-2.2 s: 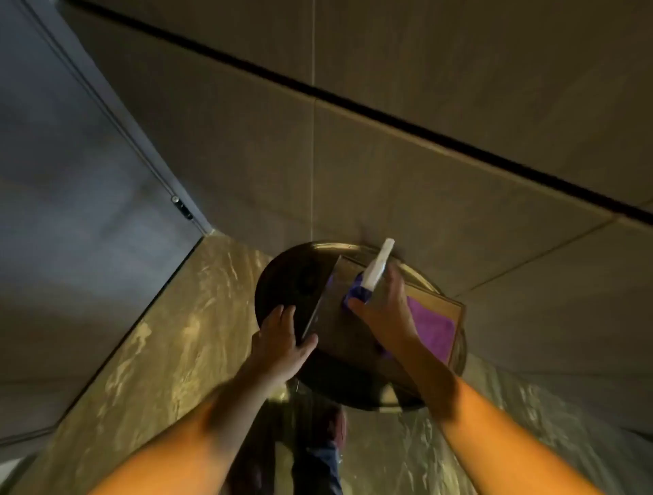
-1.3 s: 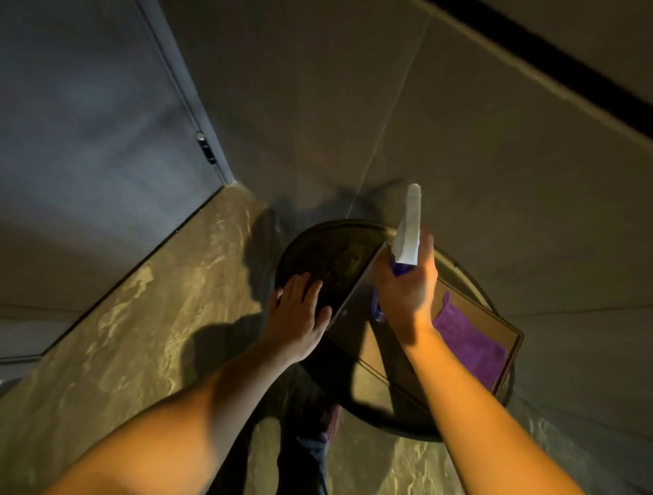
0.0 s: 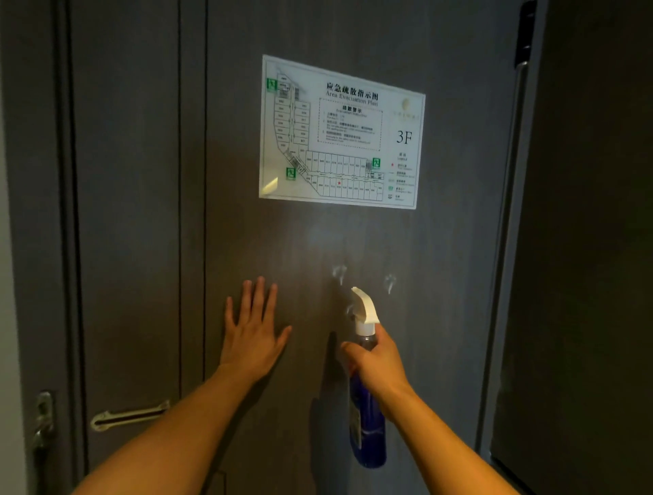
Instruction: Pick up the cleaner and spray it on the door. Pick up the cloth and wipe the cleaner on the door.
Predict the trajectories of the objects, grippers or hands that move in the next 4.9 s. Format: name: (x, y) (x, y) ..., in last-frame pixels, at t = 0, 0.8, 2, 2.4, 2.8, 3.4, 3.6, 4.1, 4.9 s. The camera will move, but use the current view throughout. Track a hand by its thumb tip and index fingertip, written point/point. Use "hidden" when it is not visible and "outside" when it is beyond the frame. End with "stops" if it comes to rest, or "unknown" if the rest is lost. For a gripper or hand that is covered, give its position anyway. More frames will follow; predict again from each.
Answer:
blue spray bottle with white trigger: (366, 388) (393, 376) outside outside outside outside outside outside outside
left hand: (288, 327)/(268, 286) (290, 324)/(269, 284) (389, 482)/(361, 439) outside outside outside outside unknown
right hand: (345, 348)/(348, 323) (377, 342)/(382, 322) (478, 482)/(490, 445) outside outside outside outside unknown

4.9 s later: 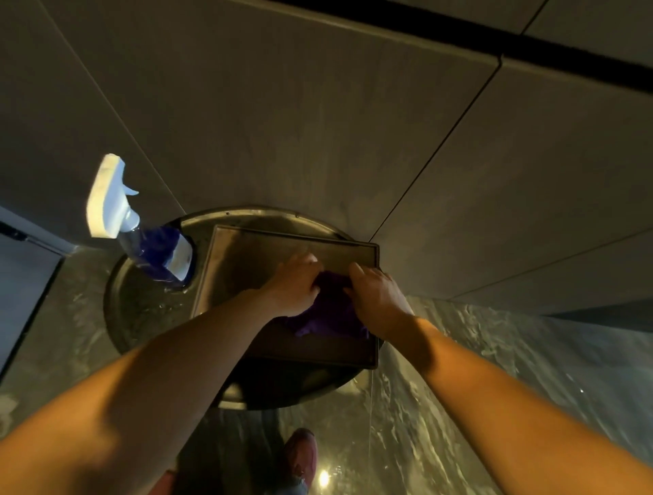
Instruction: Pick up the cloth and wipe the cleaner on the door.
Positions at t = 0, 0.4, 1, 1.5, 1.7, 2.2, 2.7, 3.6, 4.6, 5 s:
purple cloth: (332, 306) (234, 340) hidden hidden hidden hidden hidden hidden hidden hidden
left hand: (321, 285)/(323, 281) (251, 316)/(258, 284) unknown
right hand: (345, 285)/(347, 282) (290, 294)/(266, 279) unknown

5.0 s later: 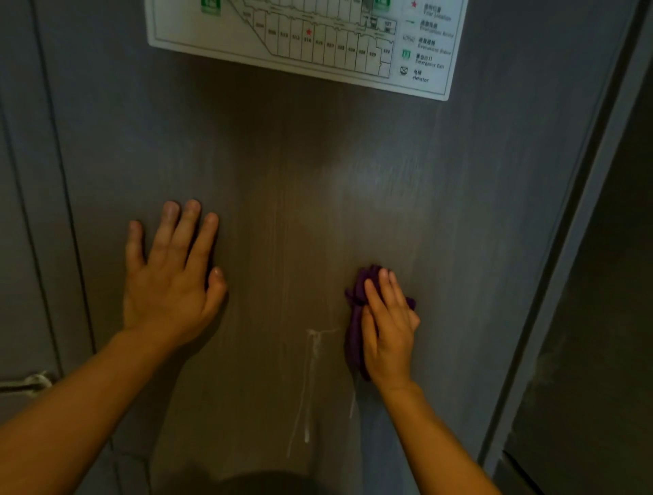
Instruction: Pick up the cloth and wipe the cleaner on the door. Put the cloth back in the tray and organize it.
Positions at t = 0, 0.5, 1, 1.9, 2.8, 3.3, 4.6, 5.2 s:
purple cloth: (371, 311) (319, 294) (310, 390) (310, 430) (311, 411) (289, 427) hidden hidden
left hand: (215, 265)/(203, 210) (215, 324)/(205, 275) (222, 402)/(216, 362) (219, 427)/(216, 394) (213, 450)/(207, 423) (233, 469)/(233, 447) unknown
right hand: (369, 305)/(372, 277) (274, 308)/(303, 262) (305, 394)/(298, 371) (272, 440)/(299, 407) (286, 411)/(315, 387) (282, 437)/(276, 404) unknown

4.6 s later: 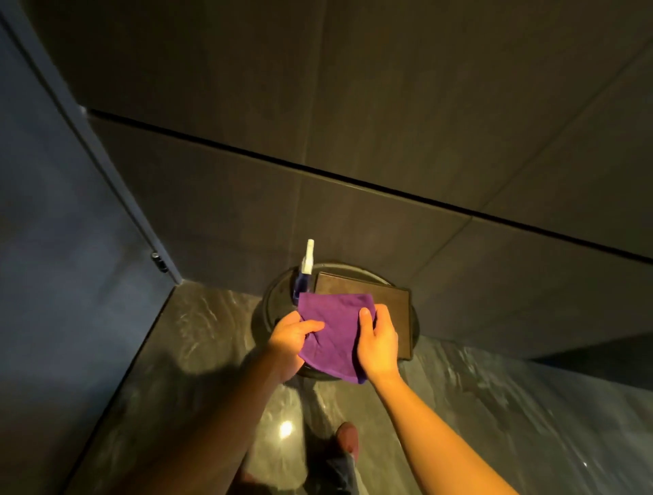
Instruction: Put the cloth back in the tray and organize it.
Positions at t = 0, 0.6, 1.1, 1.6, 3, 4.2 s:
blue spray bottle with white trigger: (304, 274) (304, 274) (304, 274) (304, 274) (309, 280) (351, 285)
purple cloth: (336, 334) (405, 320) (392, 314) stops
left hand: (324, 328)/(327, 314) (394, 305)/(391, 299) (380, 307)/(373, 297) (388, 321)/(380, 300) (312, 328)/(292, 308) (314, 329)/(292, 309)
right hand: (366, 309)/(363, 320) (426, 305)/(423, 307) (410, 304)/(412, 303) (393, 319)/(406, 302) (301, 291)/(307, 278) (338, 295)/(347, 276)

